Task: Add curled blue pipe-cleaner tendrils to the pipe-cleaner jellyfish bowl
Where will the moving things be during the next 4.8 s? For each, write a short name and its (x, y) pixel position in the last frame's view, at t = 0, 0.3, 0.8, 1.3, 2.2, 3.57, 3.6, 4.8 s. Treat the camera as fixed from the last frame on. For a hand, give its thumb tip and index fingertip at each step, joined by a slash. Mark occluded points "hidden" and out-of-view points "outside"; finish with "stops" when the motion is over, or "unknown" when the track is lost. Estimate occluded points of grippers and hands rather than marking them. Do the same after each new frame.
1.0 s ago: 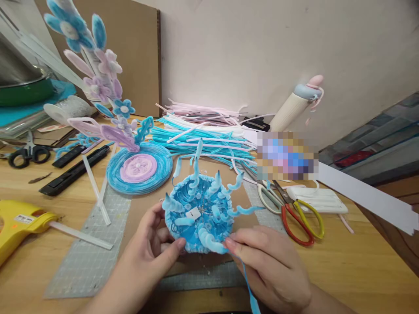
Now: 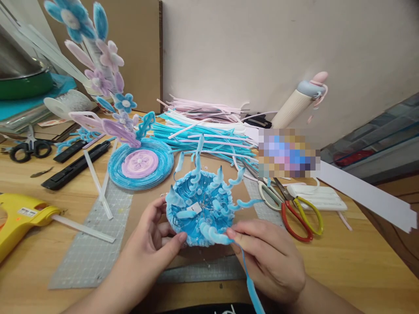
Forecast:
blue pipe-cleaner tendril with thin wavy stem: (248, 277) (247, 277) (249, 272) (250, 276) (249, 278) (252, 275) (253, 275) (257, 273)
right hand: (235, 236)/(226, 238) (237, 240)/(226, 240) (236, 236)/(226, 237) (233, 240)/(224, 241) (237, 239)/(226, 240) (241, 244)/(231, 245) (240, 245)/(231, 245) (232, 247)/(225, 250)

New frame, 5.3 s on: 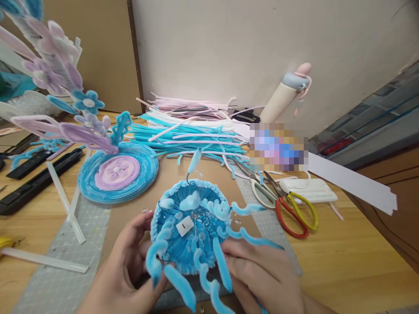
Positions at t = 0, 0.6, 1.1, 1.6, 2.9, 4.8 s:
blue pipe-cleaner tendril with thin wavy stem: (259, 302) (267, 289) (274, 282) (264, 291) (264, 292) (265, 274)
right hand: (226, 261)/(218, 263) (229, 251)/(223, 264) (231, 246)/(229, 257) (228, 249)/(223, 259) (233, 251)/(231, 275) (219, 237)/(220, 236)

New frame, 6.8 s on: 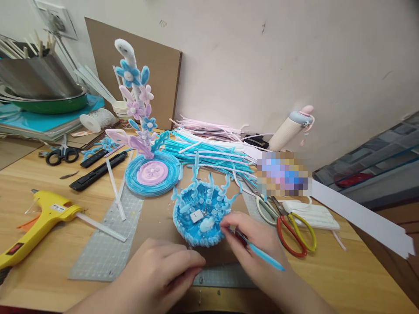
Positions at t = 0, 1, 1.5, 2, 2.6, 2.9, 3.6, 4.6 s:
blue pipe-cleaner tendril with thin wavy stem: (251, 246) (270, 252) (309, 266) hidden (280, 264) (256, 253) (264, 230) (275, 247)
left hand: (196, 266)/(207, 267) (189, 264)/(201, 263) (189, 263)/(200, 263) (187, 266)/(198, 268) (187, 265)/(198, 267) (186, 263)/(197, 263) (186, 263)/(197, 263) (215, 251)/(225, 232)
right hand: (228, 230)/(220, 231) (236, 231)/(230, 232) (254, 230)/(256, 230) (299, 198)/(334, 197) (240, 234)/(234, 234) (229, 231)/(220, 231) (229, 221)/(234, 226) (256, 248)/(256, 240)

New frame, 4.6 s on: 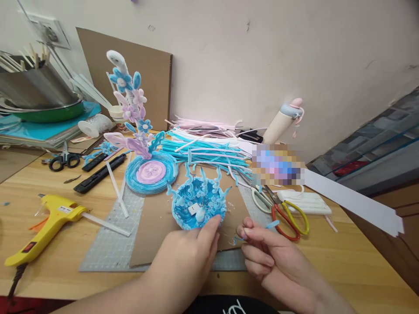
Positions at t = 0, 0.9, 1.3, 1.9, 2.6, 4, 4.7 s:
blue pipe-cleaner tendril with thin wavy stem: (263, 229) (310, 235) (336, 298) (315, 290) outside (298, 234) (265, 275)
left hand: (211, 238)/(220, 220) (219, 270)/(221, 276) (229, 273)/(218, 265) (224, 272)/(209, 277) (227, 298)/(211, 297) (91, 208)/(95, 214) (201, 269)/(200, 284)
right hand: (246, 230)/(248, 225) (266, 240)/(275, 245) (248, 268)/(268, 294) (236, 269)/(252, 285) (241, 283)/(237, 291) (246, 222)/(245, 227) (204, 275)/(201, 257)

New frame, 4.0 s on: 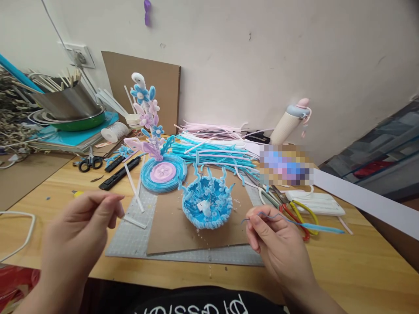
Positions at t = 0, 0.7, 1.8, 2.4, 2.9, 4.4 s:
blue pipe-cleaner tendril with thin wavy stem: (298, 224) (263, 254) (254, 283) (252, 272) (243, 307) (257, 290)
left hand: (119, 198)/(122, 204) (208, 248)/(208, 259) (202, 244)/(196, 253) (200, 241)/(198, 235) (207, 247)/(199, 248) (205, 239)/(203, 245)
right hand: (249, 214)/(249, 220) (211, 252)/(208, 241) (205, 255)/(208, 266) (210, 253)/(210, 269) (200, 264)/(198, 274) (206, 246)/(199, 258)

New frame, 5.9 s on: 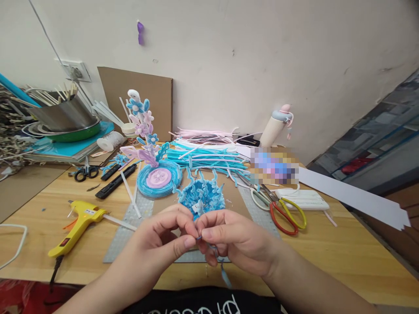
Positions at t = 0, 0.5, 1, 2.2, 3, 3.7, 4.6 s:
blue pipe-cleaner tendril with thin wavy stem: (220, 263) (214, 270) (206, 257) (174, 215) (174, 227) (182, 226) (192, 229)
left hand: (201, 237)/(198, 245) (195, 241)/(197, 263) (179, 224)/(187, 234) (193, 223)/(186, 221) (194, 233)/(190, 241) (197, 229)/(192, 235) (196, 223)/(192, 221)
right hand: (199, 236)/(196, 240) (204, 256)/(196, 263) (202, 224)/(188, 240) (194, 232)/(201, 244) (199, 239)/(201, 247) (202, 239)/(193, 241) (197, 239)/(199, 247)

